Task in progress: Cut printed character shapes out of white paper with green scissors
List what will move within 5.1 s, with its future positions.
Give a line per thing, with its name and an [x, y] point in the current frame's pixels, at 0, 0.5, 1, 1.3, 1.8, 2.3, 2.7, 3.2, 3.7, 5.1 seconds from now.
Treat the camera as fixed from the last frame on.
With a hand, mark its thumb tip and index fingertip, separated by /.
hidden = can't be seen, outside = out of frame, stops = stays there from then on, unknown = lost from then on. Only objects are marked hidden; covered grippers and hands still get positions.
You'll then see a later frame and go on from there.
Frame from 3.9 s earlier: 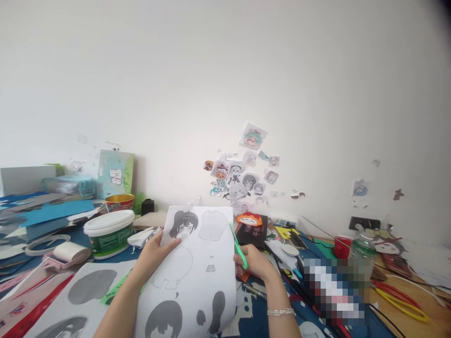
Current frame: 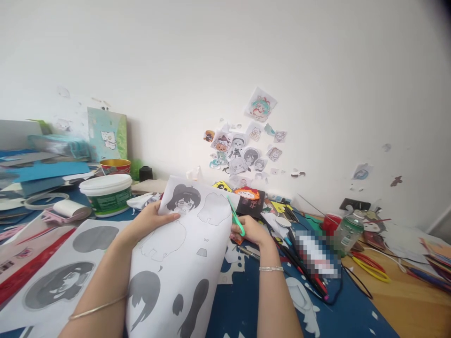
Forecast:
white paper printed with character shapes: [180, 257] [179, 260] [177, 266] [175, 268] [175, 270] [174, 274] [171, 275] [175, 269] [179, 267] [175, 269]
green scissors: [237, 221] [238, 223] [239, 226] [241, 227] [242, 230] [242, 233] [242, 234] [240, 229] stops
left hand: [180, 214]/[178, 211] [181, 216]/[180, 211] [181, 220]/[180, 214] [181, 221]/[180, 215] [182, 221]/[181, 216] [183, 223]/[183, 218] [183, 224]/[183, 218] [184, 223]/[185, 216] stops
right hand: [229, 228]/[238, 235] [230, 230]/[241, 238] [234, 235]/[244, 241] [235, 237]/[242, 242] [236, 242]/[245, 244] [238, 244]/[248, 247] [239, 245]/[249, 249] [235, 240]/[242, 243] [235, 235]/[240, 241] [235, 238]/[242, 241]

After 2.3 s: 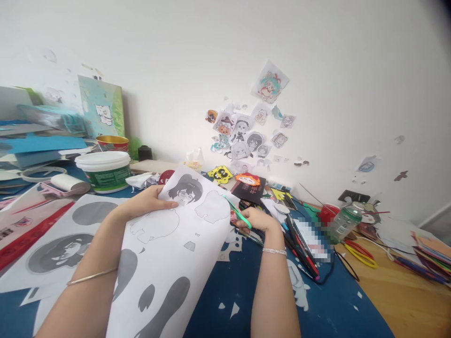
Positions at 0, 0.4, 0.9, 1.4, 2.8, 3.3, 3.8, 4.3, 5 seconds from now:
right hand: [236, 226]/[245, 229] [237, 227]/[247, 231] [233, 222]/[240, 225] [234, 217]/[238, 223] [233, 220]/[240, 224] [237, 220]/[239, 223] [234, 216]/[235, 219] [234, 218]/[238, 221] [236, 227]/[242, 229]

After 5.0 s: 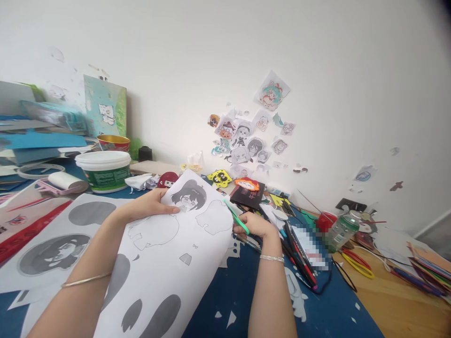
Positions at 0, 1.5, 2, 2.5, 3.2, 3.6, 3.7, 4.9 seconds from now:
white paper printed with character shapes: [166, 254] hidden hidden [189, 177] [188, 182] [190, 182] [190, 182] [182, 182]
green scissors: [238, 220] [236, 202] [233, 202] [230, 201] [232, 207] stops
right hand: [235, 232]/[241, 235] [227, 205]/[229, 212] unknown

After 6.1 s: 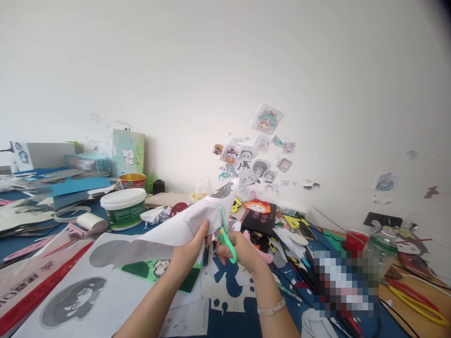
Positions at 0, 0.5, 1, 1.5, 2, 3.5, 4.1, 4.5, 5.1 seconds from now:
white paper printed with character shapes: [176, 229] [174, 226] [182, 225] [185, 230] [186, 231] [185, 225] [182, 238] [186, 236] [186, 235]
green scissors: [225, 237] [225, 239] [227, 248] [227, 256] [226, 257] [226, 239] [228, 235] stops
left hand: [210, 219]/[205, 245] [209, 219]/[202, 246] [210, 224]/[198, 248] [208, 234]/[198, 250] [210, 236]/[204, 249] [210, 223]/[210, 236] [213, 228]/[210, 226] [213, 228]/[211, 224] [214, 231]/[208, 220]
right hand: [217, 249]/[222, 259] [215, 253]/[221, 259] [220, 264]/[231, 270] [222, 278]/[230, 278] [222, 281]/[232, 280] [217, 251]/[220, 258] [219, 243]/[216, 252] [218, 244]/[218, 253] [219, 245]/[221, 247]

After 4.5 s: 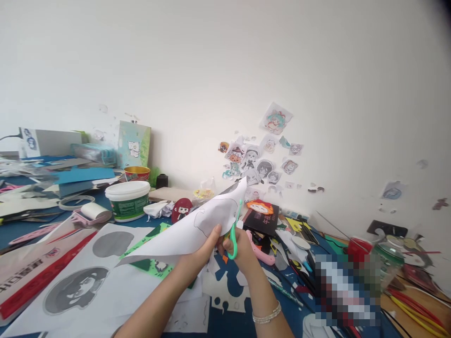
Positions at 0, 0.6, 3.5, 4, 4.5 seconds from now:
white paper printed with character shapes: [190, 232] [190, 231] hidden hidden [199, 219]
green scissors: [233, 234] [235, 233] hidden [227, 226] [222, 233]

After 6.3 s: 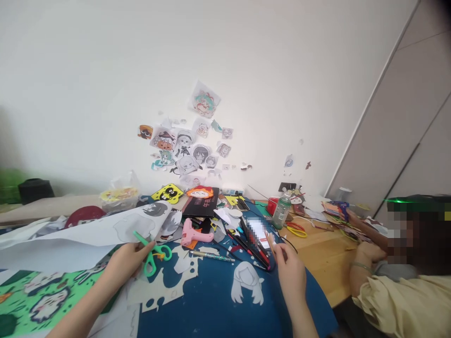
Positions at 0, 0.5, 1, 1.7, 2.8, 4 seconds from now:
green scissors: [151, 252] [145, 263] [141, 278] stops
colorful butterfly cutout: [272, 246] [184, 217] [159, 228] [164, 232] [161, 232] [168, 231]
left hand: [161, 242]/[141, 264] [156, 245]/[139, 269] [165, 241]/[170, 247] [158, 234]/[164, 243] [163, 234]/[162, 253] [162, 234]/[167, 242]
right hand: [277, 245]/[273, 249] [196, 216]/[192, 217] [167, 240]/[165, 236] [178, 229]/[185, 215] [174, 233]/[175, 226] [178, 226]/[179, 224]

